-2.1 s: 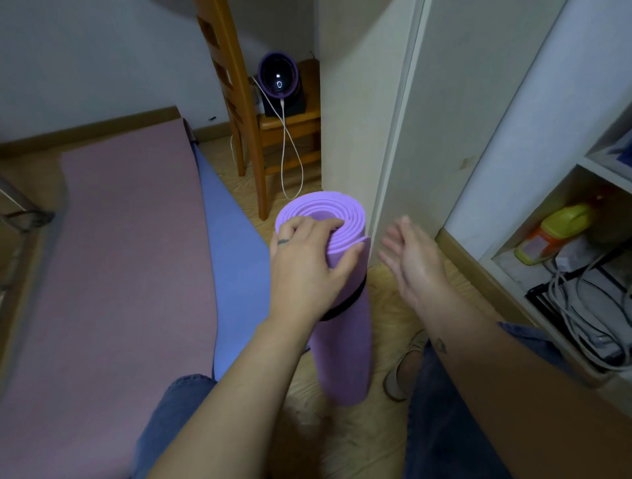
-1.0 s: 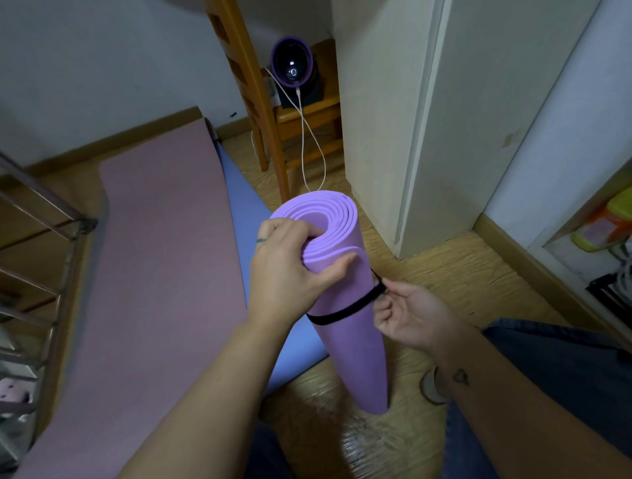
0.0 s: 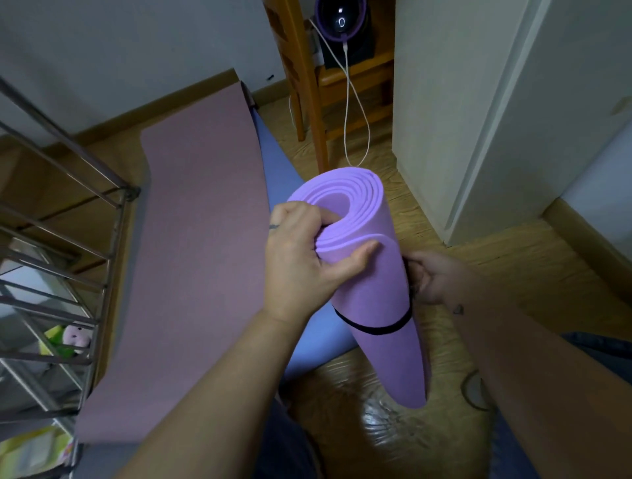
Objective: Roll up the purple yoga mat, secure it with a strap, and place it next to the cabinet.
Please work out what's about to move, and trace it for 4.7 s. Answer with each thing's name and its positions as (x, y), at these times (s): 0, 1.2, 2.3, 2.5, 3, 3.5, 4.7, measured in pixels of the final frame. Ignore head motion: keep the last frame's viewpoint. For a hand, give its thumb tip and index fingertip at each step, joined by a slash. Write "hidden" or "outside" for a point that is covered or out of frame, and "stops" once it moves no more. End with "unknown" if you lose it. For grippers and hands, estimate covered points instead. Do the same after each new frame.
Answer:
rolled purple yoga mat: (371, 286) (381, 262) (381, 301) (380, 307) (380, 286) (413, 306) (583, 159)
black elastic strap: (377, 330) (389, 316) (392, 350) (395, 354) (624, 156) stops
left hand: (370, 235)/(336, 232) (400, 202)/(362, 201) (395, 269)/(352, 255) (394, 277)/(351, 260) (391, 249)/(353, 240) (385, 309)/(370, 248) outside
right hand: (396, 257)/(391, 265) (362, 326)/(361, 318) (417, 289)/(434, 304) (428, 311)/(444, 324) (451, 259)/(451, 250) (481, 415)/(444, 337) outside

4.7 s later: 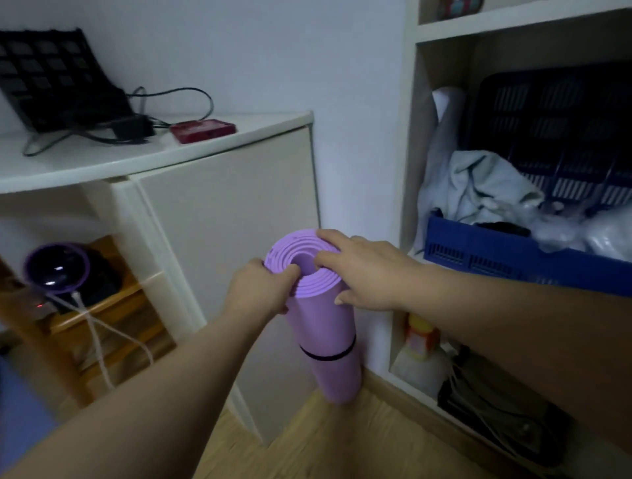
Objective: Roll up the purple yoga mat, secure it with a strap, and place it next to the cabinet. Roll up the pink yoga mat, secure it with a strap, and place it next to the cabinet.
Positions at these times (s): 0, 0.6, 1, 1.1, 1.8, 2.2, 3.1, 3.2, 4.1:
rolled purple yoga mat: (324, 321) (323, 314) (334, 308) (333, 309) (319, 337) stops
left hand: (296, 265)/(284, 275) (305, 237)/(295, 253) (324, 257)/(318, 229) (322, 268)/(322, 236) (205, 347)/(209, 312) unknown
right hand: (333, 292)/(313, 257) (334, 267)/(319, 237) (350, 247)/(340, 226) (345, 247)/(332, 226) (250, 318)/(232, 296) outside outside outside unknown

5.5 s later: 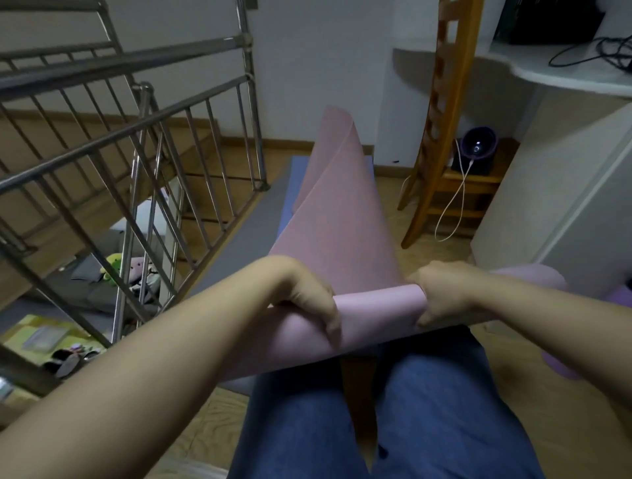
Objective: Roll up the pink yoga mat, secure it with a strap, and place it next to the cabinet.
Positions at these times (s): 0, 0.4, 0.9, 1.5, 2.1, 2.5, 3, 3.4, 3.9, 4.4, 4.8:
pink yoga mat: (346, 281) (352, 275) (367, 268) (354, 326) (354, 324) (351, 334) (353, 330) (354, 329) (349, 334) (351, 341) (352, 342)
left hand: (332, 339)/(327, 327) (355, 314)/(344, 279) (328, 290)/(336, 243) (350, 379)/(325, 345) (349, 395)/(337, 359) (323, 385)/(315, 362) (316, 386)/(312, 354) (312, 381)/(307, 355) (287, 366)/(294, 352) (283, 375)/(288, 355) (285, 382)/(292, 367)
right hand: (411, 321)/(408, 293) (391, 293)/(400, 268) (422, 278)/(423, 263) (395, 398)/(399, 351) (409, 383)/(405, 374) (400, 399)/(395, 378) (410, 379)/(418, 368) (418, 373)/(420, 344) (411, 390)/(406, 362) (444, 400)/(437, 384) (439, 416)/(429, 378)

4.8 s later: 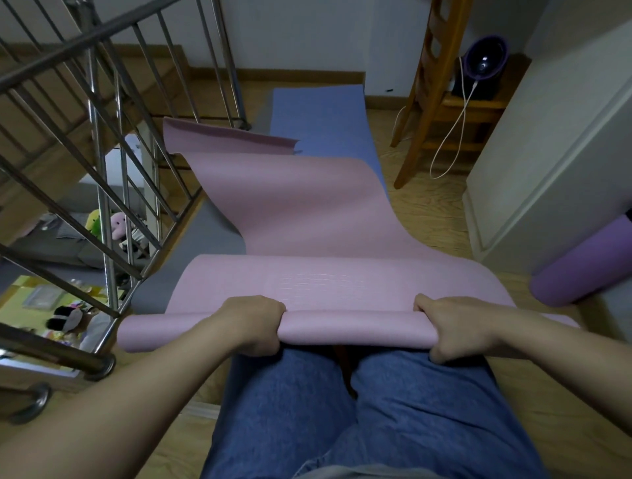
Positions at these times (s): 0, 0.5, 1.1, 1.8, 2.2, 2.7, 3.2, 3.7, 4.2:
pink yoga mat: (341, 291) (342, 292) (341, 288) (337, 279) (343, 280) (341, 296) (340, 293) (344, 283) (347, 269)
left hand: (272, 334)/(280, 318) (270, 340)/(279, 331) (300, 339)/(275, 316) (300, 322)/(295, 289) (305, 314)/(302, 303) (320, 350)/(304, 306) (326, 338)/(319, 296) (317, 317)/(321, 284) (320, 307)/(332, 271)
right hand: (431, 358)/(421, 322) (429, 338)/(413, 311) (413, 332)/(405, 303) (371, 324)/(376, 283) (393, 322)/(392, 289) (380, 353)/(378, 306) (375, 344)/(369, 301) (369, 313)/(365, 278) (382, 295)/(370, 260)

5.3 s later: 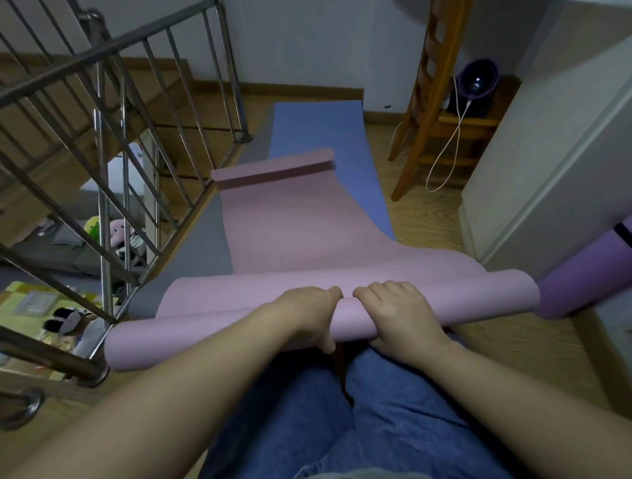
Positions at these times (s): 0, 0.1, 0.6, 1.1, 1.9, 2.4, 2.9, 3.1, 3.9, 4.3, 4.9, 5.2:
pink yoga mat: (344, 296) (346, 296) (345, 287) (351, 272) (350, 322) (351, 315) (353, 305) (352, 303) (344, 284) (345, 277) (363, 333) (356, 318)
left hand: (329, 341)/(333, 300) (324, 352)/(331, 304) (326, 321)/(336, 281) (328, 289)/(341, 240) (334, 372)/(347, 318) (341, 350)/(339, 302) (327, 358)/(333, 302) (334, 329)/(336, 287) (334, 305)/(328, 269) (328, 300)/(327, 259) (347, 376)/(350, 318) (348, 357)/(342, 304)
right hand: (377, 340)/(362, 305) (370, 324)/(357, 290) (370, 319)/(355, 281) (369, 277)/(357, 246) (395, 382)/(367, 319) (370, 360)/(357, 312) (360, 334)/(355, 292) (368, 338)/(357, 297) (373, 321)/(360, 276) (364, 294)/(352, 259) (382, 375)/(364, 309) (367, 358)/(354, 303)

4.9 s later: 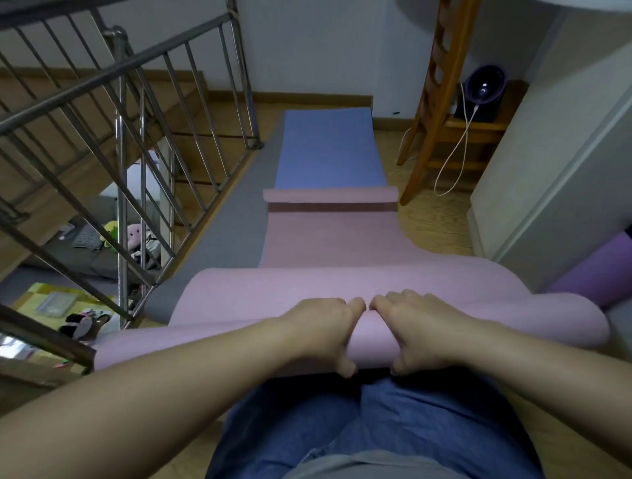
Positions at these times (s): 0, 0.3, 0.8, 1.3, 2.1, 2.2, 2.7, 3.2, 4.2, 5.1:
pink yoga mat: (367, 324) (361, 311) (358, 301) (356, 294) (355, 283) (357, 280) (359, 281) (362, 316) (360, 295) (354, 274)
left hand: (352, 364)/(356, 310) (353, 347)/(348, 298) (358, 333)/(345, 286) (354, 318)/(346, 275) (351, 303)/(348, 262) (349, 302)/(349, 255) (349, 300)/(355, 245) (361, 345)/(360, 298) (355, 320)/(347, 268) (347, 295)/(346, 255)
right hand: (386, 364)/(369, 302) (371, 349)/(360, 296) (359, 329)/(360, 281) (364, 329)/(361, 279) (372, 314)/(362, 268) (368, 302)/(362, 262) (369, 300)/(361, 255) (378, 361)/(363, 290) (358, 319)/(358, 271) (374, 302)/(361, 255)

